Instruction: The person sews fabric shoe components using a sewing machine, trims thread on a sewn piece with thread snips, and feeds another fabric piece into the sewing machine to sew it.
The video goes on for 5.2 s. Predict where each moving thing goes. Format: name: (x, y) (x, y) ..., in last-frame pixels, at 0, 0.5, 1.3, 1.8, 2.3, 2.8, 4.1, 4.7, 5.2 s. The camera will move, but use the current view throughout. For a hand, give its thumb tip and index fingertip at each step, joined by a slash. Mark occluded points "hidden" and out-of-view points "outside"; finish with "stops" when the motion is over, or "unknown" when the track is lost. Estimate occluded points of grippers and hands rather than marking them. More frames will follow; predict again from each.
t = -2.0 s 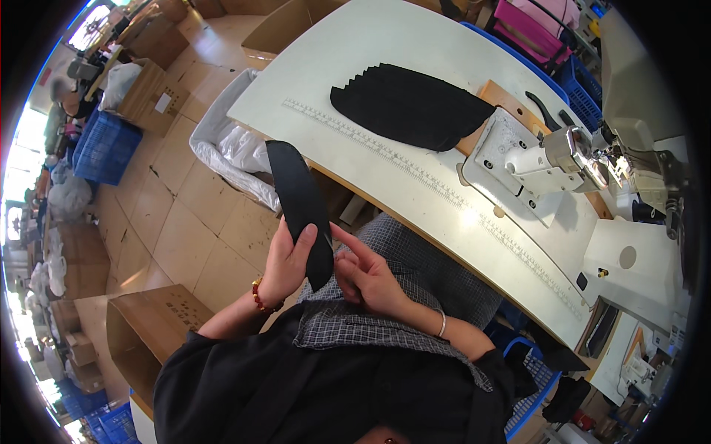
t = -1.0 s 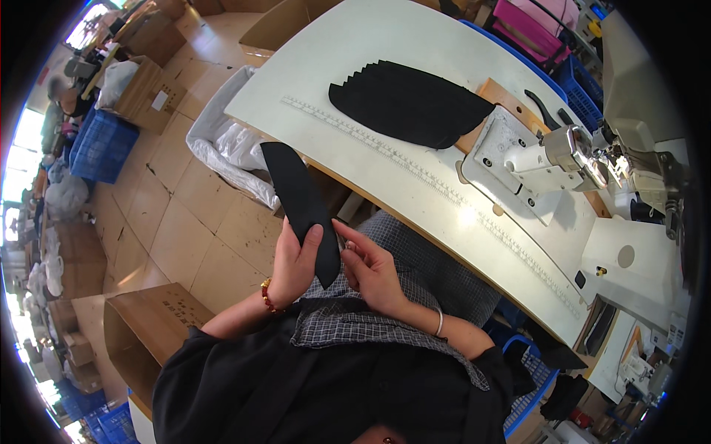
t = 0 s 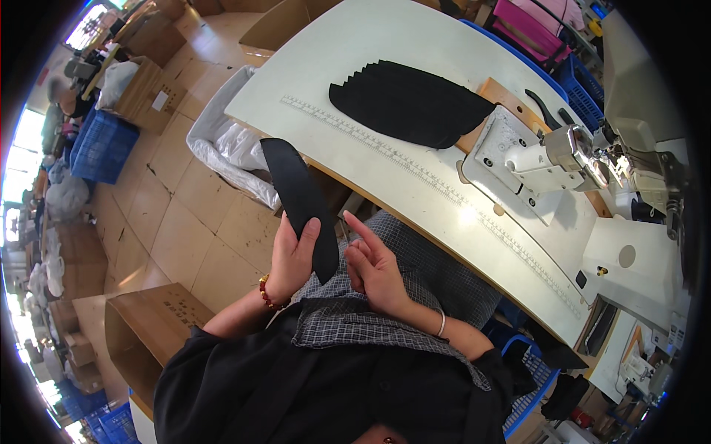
curved black fabric piece with white backing: (303, 206) (311, 225) (313, 244) (313, 246) (316, 245) stops
left hand: (313, 218)/(312, 203) (313, 243)/(319, 234) (309, 268)/(315, 255) (308, 268)/(316, 254) (314, 271)/(320, 249) (320, 232)/(319, 212) (311, 229)/(308, 214) (312, 227)/(309, 212) (317, 229)/(314, 212)
right hand: (348, 250)/(348, 216) (342, 252)/(342, 214) (345, 251)/(342, 216) (352, 244)/(349, 210) (339, 251)/(340, 216) (335, 256)/(339, 214) (344, 249)/(342, 220) (334, 258)/(330, 228) (334, 255)/(333, 221)

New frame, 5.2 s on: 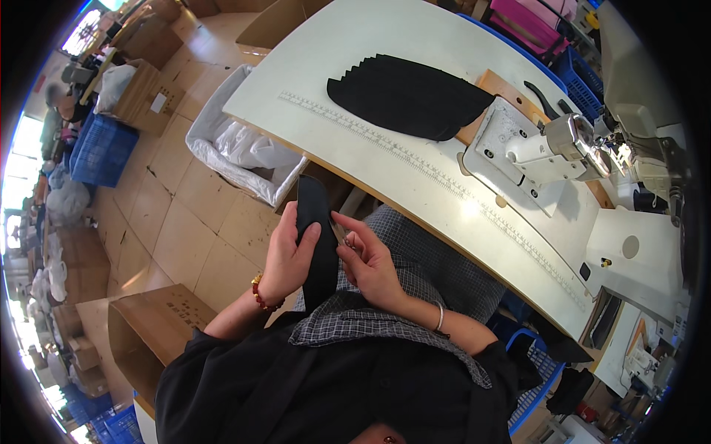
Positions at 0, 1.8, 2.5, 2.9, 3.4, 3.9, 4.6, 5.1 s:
curved black fabric piece with white backing: (321, 242) (291, 272) (308, 230) (262, 201) (263, 202) (259, 203) (271, 217) (264, 215)
metal thread snips: (342, 242) (347, 232) (362, 231) (346, 254) (348, 262) (347, 236) (349, 238) (339, 256)
left hand: (317, 224)/(314, 207) (308, 261)/(322, 243) (298, 239)/(317, 224) (294, 230)/(313, 204) (285, 226)/(306, 200) (280, 226)/(302, 200) (291, 234)/(312, 208) (280, 237)/(302, 215)
right hand: (336, 250)/(334, 216) (345, 244)/(336, 214) (359, 233)/(361, 199) (351, 248)/(334, 221) (342, 254)/(331, 223) (350, 247)/(344, 213) (348, 244)/(343, 217) (340, 251)/(326, 223)

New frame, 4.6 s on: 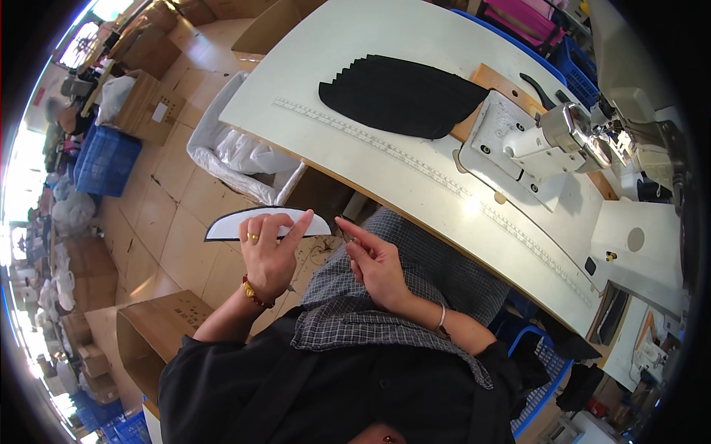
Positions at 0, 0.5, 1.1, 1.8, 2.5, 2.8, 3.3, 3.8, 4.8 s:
curved black fabric piece with white backing: (269, 223) (262, 221) (263, 221) (268, 219) (274, 217) (284, 218) (301, 226) (307, 230) (310, 254)
metal thread snips: (348, 241) (337, 259) (340, 265) (339, 264) (335, 260) (335, 262) (346, 248) (348, 250) (348, 237)
left hand: (290, 239)/(309, 213) (279, 243)/(299, 220) (280, 245)/(298, 221) (286, 246)/(303, 227) (287, 246)/(305, 230) (292, 249)/(308, 237) (301, 260)/(315, 254) (305, 264)/(316, 262) (300, 279)/(313, 283)
right hand: (346, 247)/(341, 220) (337, 254)/(324, 227) (339, 255)/(325, 225) (338, 256)/(325, 229) (336, 260)/(321, 234) (337, 256)/(322, 232) (345, 246)/(332, 220) (342, 248)/(330, 223) (352, 235)/(342, 213)

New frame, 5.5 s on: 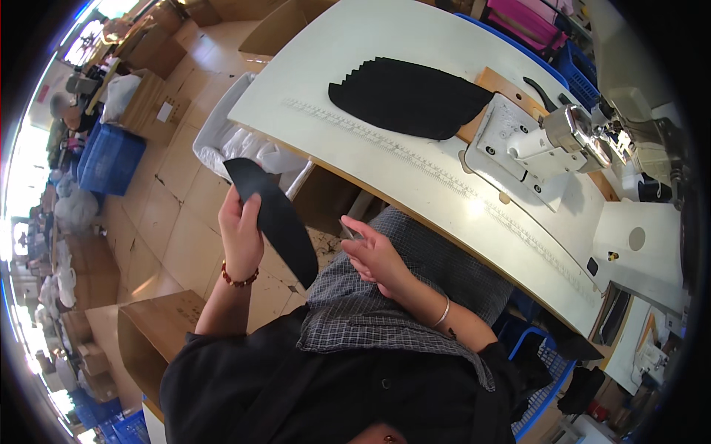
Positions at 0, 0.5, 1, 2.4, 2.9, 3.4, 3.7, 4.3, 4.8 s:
curved black fabric piece with white backing: (277, 218) (285, 204) (290, 207) (334, 167) (391, 115) (438, 102) (443, 90) (396, 64) (391, 79)
metal thread snips: (352, 235) (365, 231) (361, 282) (580, 262) (580, 270) stops
black shoe upper: hidden hidden hidden hidden (522, 380) (524, 381) (571, 329) (545, 275) (545, 275)
left hand: (257, 193)/(260, 176) (258, 182)/(258, 160) (282, 165)/(296, 148) (331, 112)/(374, 125) (408, 69)/(428, 77) (423, 30)/(468, 50) (409, 18)/(460, 24) (370, 20)/(405, 2) (365, 39)/(401, 22)
right hand: (347, 242)/(341, 226) (349, 237)/(342, 243) (352, 281)/(352, 274) (576, 265)/(585, 269) (523, 389)/(535, 388) (546, 391)/(545, 392) (595, 347)/(606, 333) (400, 290)/(415, 273) (366, 292)/(374, 266)

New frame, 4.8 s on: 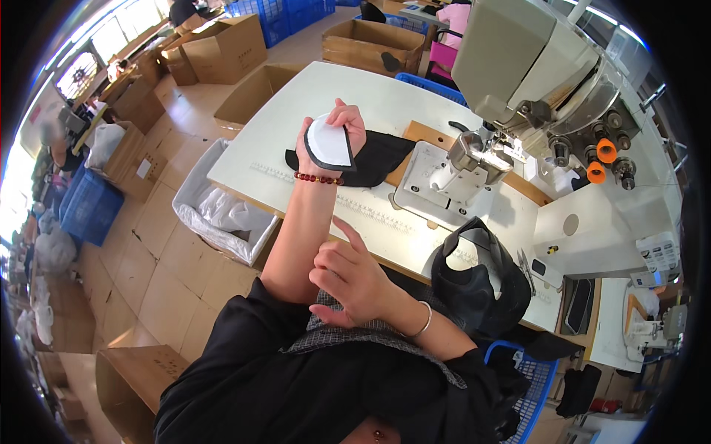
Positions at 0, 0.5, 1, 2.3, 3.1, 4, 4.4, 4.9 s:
curved black fabric piece with white backing: (329, 144) (324, 155) (315, 161) (451, 163) (449, 177) hidden hidden hidden
black shoe upper: (480, 281) (480, 281) (480, 281) (482, 196) (472, 205) (470, 208) (472, 208) (465, 201)
left hand: (310, 114)/(333, 100) (304, 128)/(327, 114) (296, 131)/(321, 119) (447, 174)/(474, 161) (449, 184)/(461, 172) (450, 181)/(456, 174) (454, 182)/(460, 170) (464, 176)/(467, 164)
right hand: (317, 305)/(318, 280) (310, 311)/(311, 286) (298, 306)/(302, 284) (475, 208)/(471, 189) (468, 214)/(465, 195) (476, 221)/(479, 195) (473, 214)/(478, 191) (478, 202)/(483, 183)

